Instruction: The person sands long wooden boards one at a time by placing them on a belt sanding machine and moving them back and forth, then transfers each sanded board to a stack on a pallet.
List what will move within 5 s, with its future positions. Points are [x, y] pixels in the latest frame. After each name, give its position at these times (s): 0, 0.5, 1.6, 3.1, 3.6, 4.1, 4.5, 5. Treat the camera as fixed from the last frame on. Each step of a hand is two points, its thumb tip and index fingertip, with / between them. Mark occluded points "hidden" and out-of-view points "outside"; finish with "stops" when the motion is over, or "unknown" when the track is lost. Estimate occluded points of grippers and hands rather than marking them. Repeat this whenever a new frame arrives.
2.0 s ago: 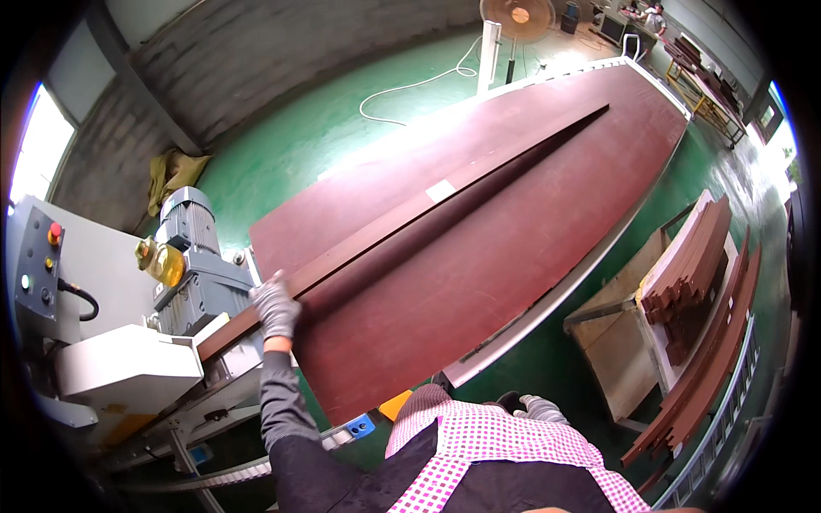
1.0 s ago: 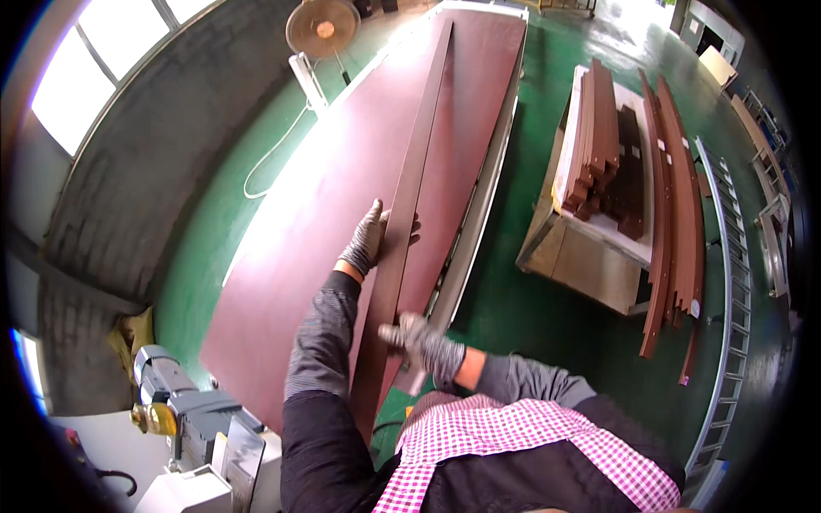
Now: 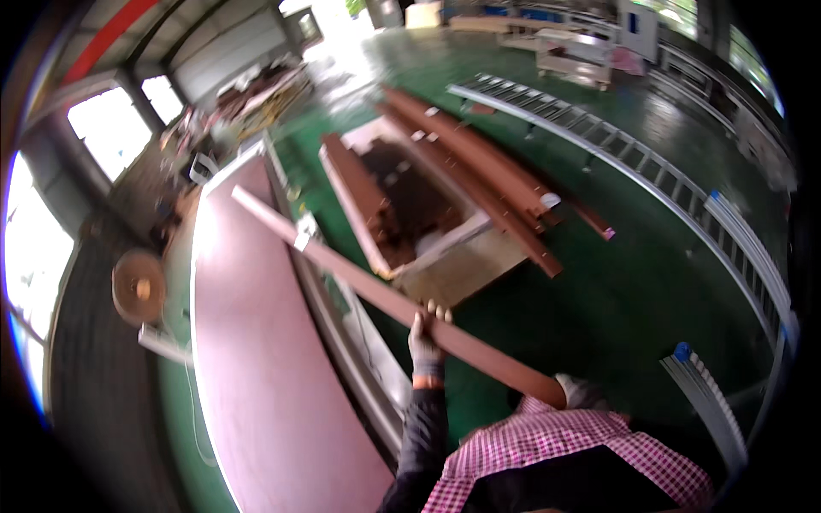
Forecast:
long reddish-brown wooden board: [366, 285] [441, 174] [525, 178] [502, 181] [511, 179] [508, 178] [507, 177] [499, 179]
left hand: [418, 316]/[424, 303] [532, 210]/[528, 199] [576, 224]/[578, 225] [518, 332]/[515, 332] [474, 228]/[473, 232] [475, 208]/[469, 209] [476, 210]/[469, 210] [466, 216]/[464, 217]
right hand: [547, 415]/[557, 377] [602, 335]/[607, 307] [627, 309]/[630, 295] [567, 260]/[574, 250] [570, 239]/[560, 236] [559, 217]/[552, 226] [560, 221]/[554, 228] [565, 182]/[561, 174]

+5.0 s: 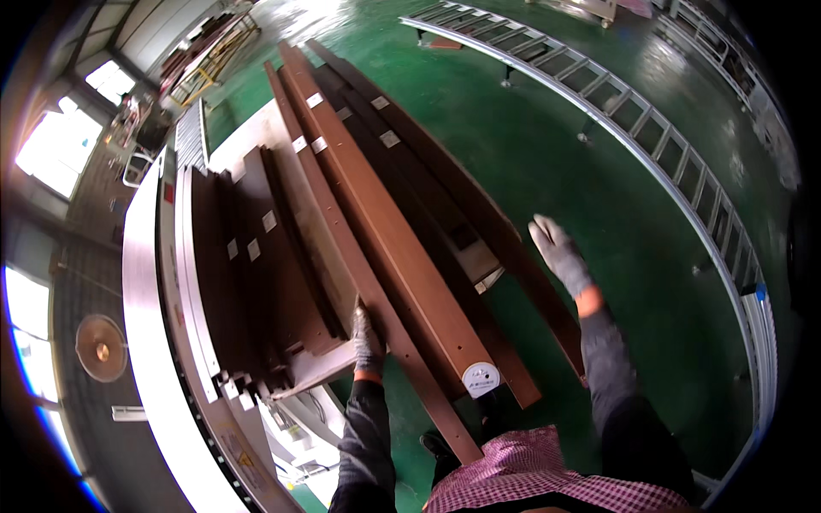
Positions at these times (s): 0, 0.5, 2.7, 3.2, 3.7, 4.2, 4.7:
left hand: [356, 306]/[362, 292] [364, 308]/[361, 294] [394, 429]/[402, 417] outside outside outside outside
right hand: [537, 242]/[533, 223] [514, 222]/[499, 205] [567, 258]/[551, 246] [303, 465]/[299, 442] outside outside outside

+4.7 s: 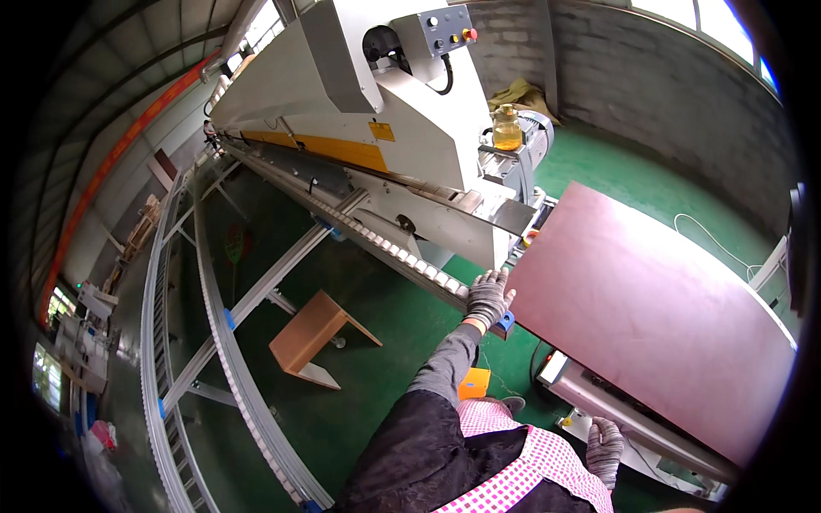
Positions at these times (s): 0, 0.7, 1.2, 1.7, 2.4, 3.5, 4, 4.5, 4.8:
long reddish-brown wooden board: hidden hidden hidden hidden hidden hidden [486, 190] [510, 202] [524, 210]
left hand: [512, 292]/[503, 267] [509, 300]/[494, 267] [506, 263]/[493, 229] [516, 262]/[510, 234] [521, 258]/[515, 230] [516, 259]/[512, 234] [513, 256]/[513, 231] [513, 239]/[513, 210] [512, 226]/[512, 196]
right hand: [594, 427]/[595, 422] [582, 380]/[585, 371] [596, 395]/[601, 389] [596, 401]/[618, 382] [598, 391]/[622, 377] [595, 396]/[623, 376] stops

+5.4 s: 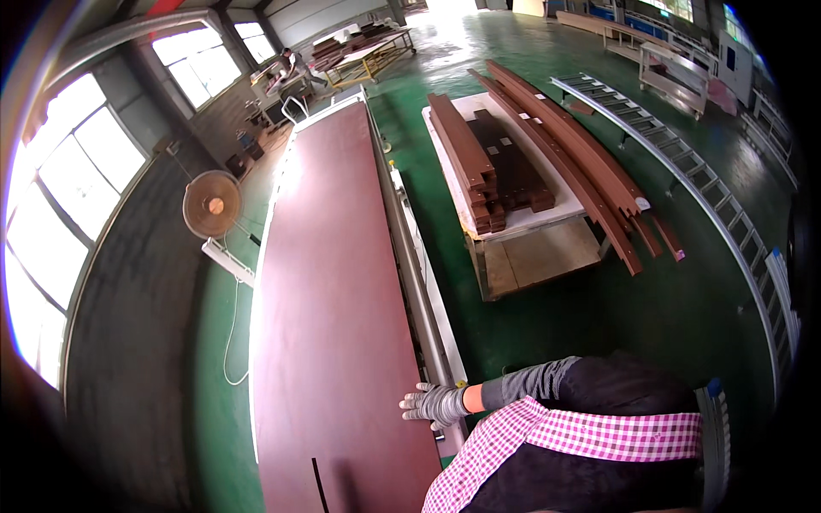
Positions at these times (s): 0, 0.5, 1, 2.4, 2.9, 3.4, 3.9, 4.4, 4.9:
long reddish-brown wooden board: [308, 487] [295, 449] [294, 446] [308, 430] [302, 415] [303, 381] [312, 319] [354, 289] [399, 225]
left hand: [328, 511]/outside [323, 481]/[313, 489] outside outside [331, 479]/[306, 479] outside [339, 393]/[348, 396] [324, 369]/[351, 366] [487, 334]/[473, 332]

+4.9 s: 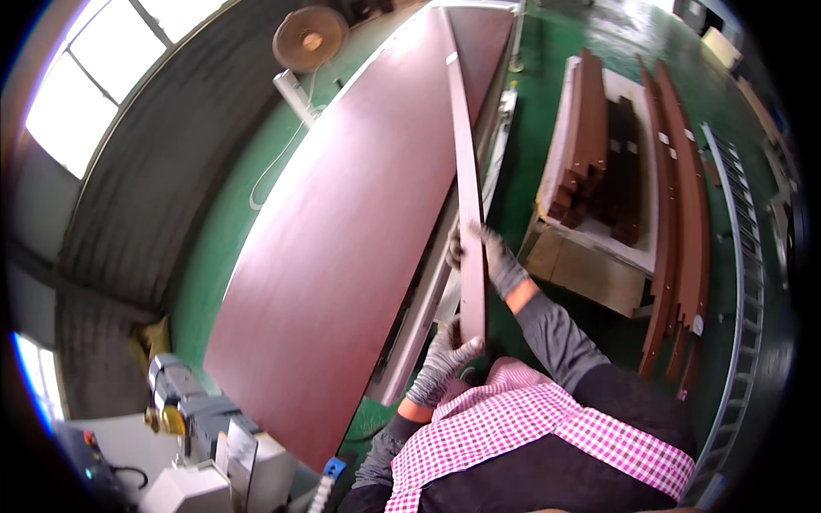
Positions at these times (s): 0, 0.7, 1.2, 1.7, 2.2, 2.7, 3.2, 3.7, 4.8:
long reddish-brown wooden board: [467, 173] [571, 233] [716, 230] [734, 277] [714, 278] [705, 263] [713, 243] [697, 240] hidden
left hand: [479, 337]/[472, 316] [570, 280]/[578, 271] [712, 322]/[718, 301] [709, 360]/[709, 360] [686, 363]/[687, 363] [652, 383]/[647, 383] [628, 389]/[626, 387] [638, 385]/[633, 385] [261, 412]/[227, 404]
right hand: [473, 223]/[456, 235] [550, 439]/[586, 409] [632, 445]/[658, 421] [645, 457]/[660, 445] [641, 454]/[653, 445] [646, 402]/[665, 388] [661, 360]/[677, 347] [644, 365]/[667, 348] [594, 297]/[595, 282]

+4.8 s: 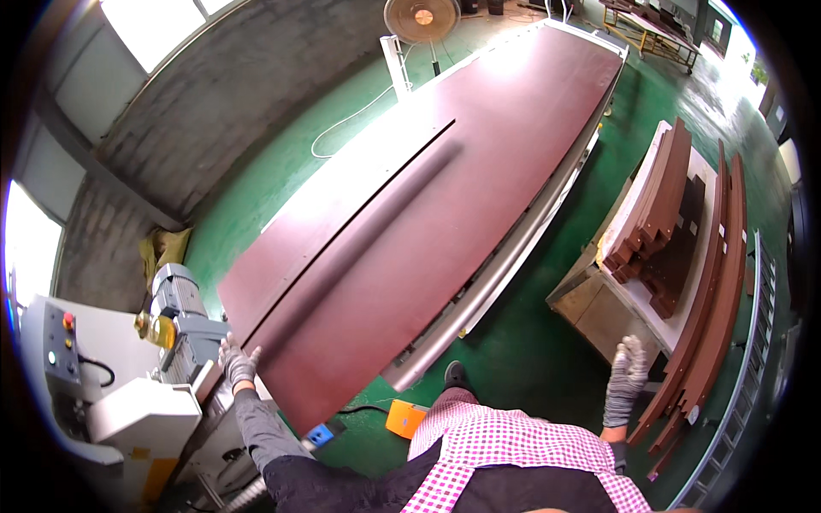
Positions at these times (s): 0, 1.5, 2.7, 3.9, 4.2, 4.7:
long reddish-brown wooden board: [327, 231] [420, 151] [577, 183] [705, 328] [705, 327] [707, 310]
left hand: [260, 352]/[227, 333] [387, 202]/[367, 185] [560, 245]/[561, 245] [667, 384]/[669, 380] [669, 384]/[669, 383] [664, 375]/[659, 363]
right hand: [624, 352]/[630, 339] [508, 335]/[509, 324] [525, 352]/[569, 329] [562, 476]/[589, 478] [579, 473]/[603, 477] [619, 430]/[644, 428]

